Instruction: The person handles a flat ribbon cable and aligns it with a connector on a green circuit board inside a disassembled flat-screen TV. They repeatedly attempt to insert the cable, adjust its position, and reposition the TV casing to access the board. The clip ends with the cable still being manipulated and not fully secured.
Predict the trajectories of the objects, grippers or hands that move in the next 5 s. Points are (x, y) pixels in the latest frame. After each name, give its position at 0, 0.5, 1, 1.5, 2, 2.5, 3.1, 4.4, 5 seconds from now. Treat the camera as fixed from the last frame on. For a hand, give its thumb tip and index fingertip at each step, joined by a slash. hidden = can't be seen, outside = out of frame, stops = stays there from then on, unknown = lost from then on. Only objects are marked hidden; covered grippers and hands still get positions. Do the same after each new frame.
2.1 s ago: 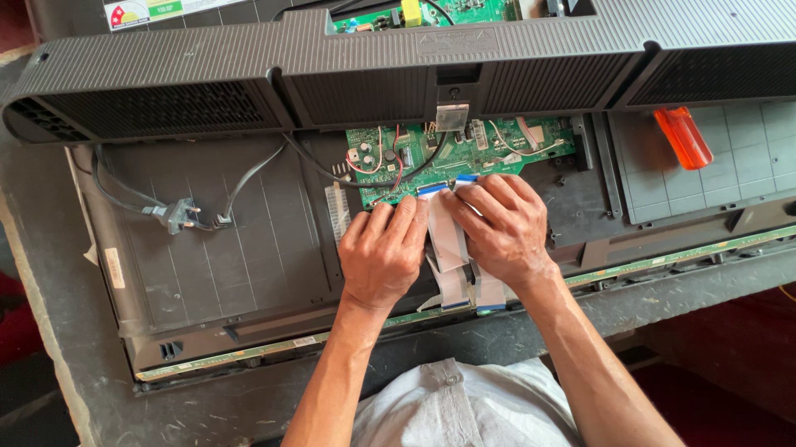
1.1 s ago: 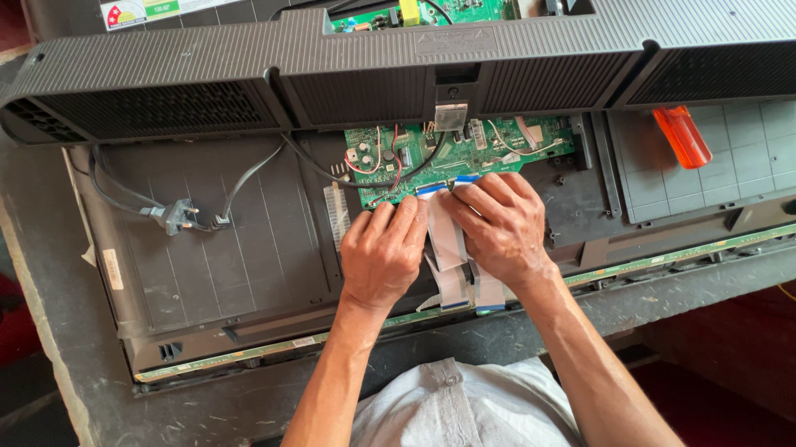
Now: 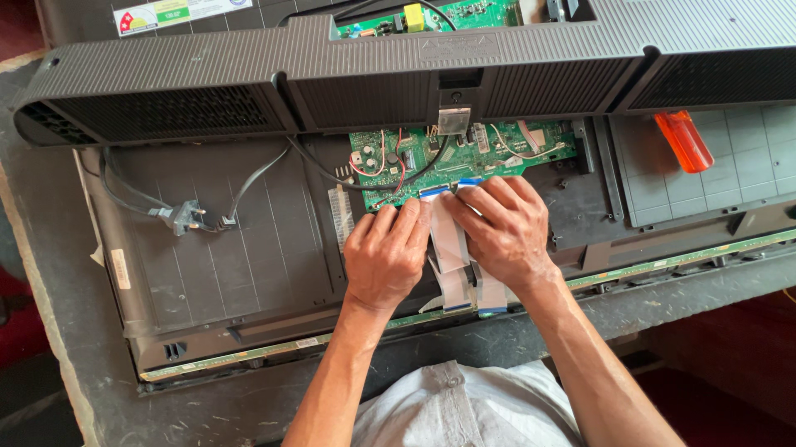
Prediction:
white flat ribbon cable with blue ends: (449, 247) (449, 245) (449, 244) (449, 247) (449, 249) (449, 249) (452, 246) (483, 229) (483, 229)
orange-handled screwdriver: (683, 138) (683, 138) (683, 138) (683, 138) (683, 138) (683, 138) (683, 138) (707, 124) outside
left hand: (421, 220)/(422, 198) (421, 219)/(423, 198) (420, 217)/(422, 197) (419, 217)/(422, 194) (422, 213)/(423, 188) (419, 218)/(422, 190) (415, 225)/(415, 207) (431, 201)/(434, 200) (442, 209)/(448, 201)
right hand: (462, 221)/(445, 193) (460, 219)/(446, 192) (461, 219)/(446, 191) (464, 218)/(444, 185) (461, 217)/(442, 186) (464, 216)/(443, 188) (475, 225)/(459, 195) (711, 147)/(735, 111) outside

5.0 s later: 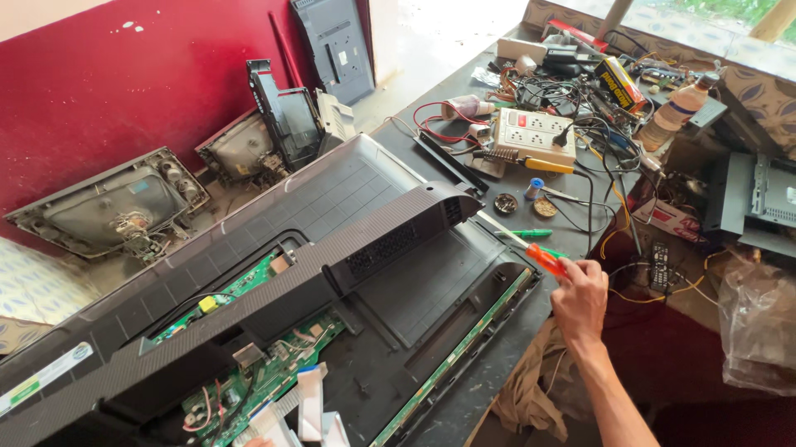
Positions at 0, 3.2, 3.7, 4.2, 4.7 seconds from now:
long black TV speaker cover: (243, 329) (243, 329) (259, 306) (244, 304) (224, 287)
left hand: (283, 434)/(280, 426) outside outside outside outside
right hand: (564, 279)/(561, 258) (382, 231)/(386, 190) (173, 395)/(145, 333) (159, 381)/(112, 332) (156, 346)/(106, 297)

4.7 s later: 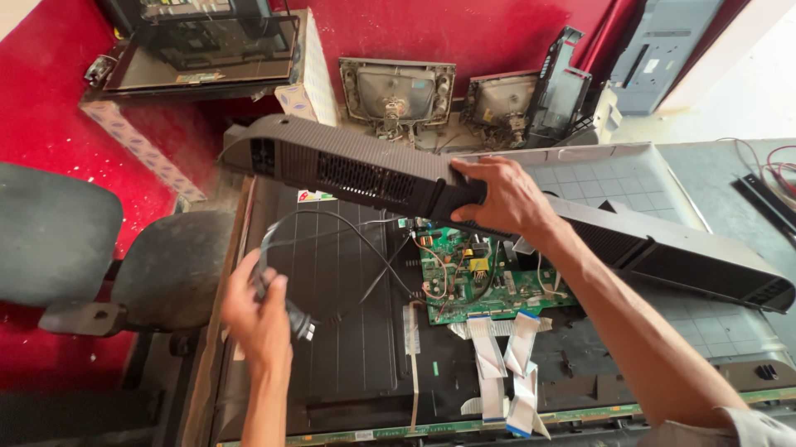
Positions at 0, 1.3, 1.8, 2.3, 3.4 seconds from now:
long black TV speaker cover: (510, 211) (505, 222) (496, 227) (505, 238) (516, 240)
black power cord with plug: (294, 318) (283, 281) (289, 282) (293, 288) (293, 288)
left hand: (283, 277)/(256, 249) (392, 309)/(390, 300) (444, 309)/(435, 320) (450, 308)/(444, 320) (452, 305)/(446, 319)
right hand: (456, 220)/(455, 159) (463, 244)/(454, 179) (467, 251)/(460, 185) (466, 264)/(457, 202) (465, 265)/(453, 209)

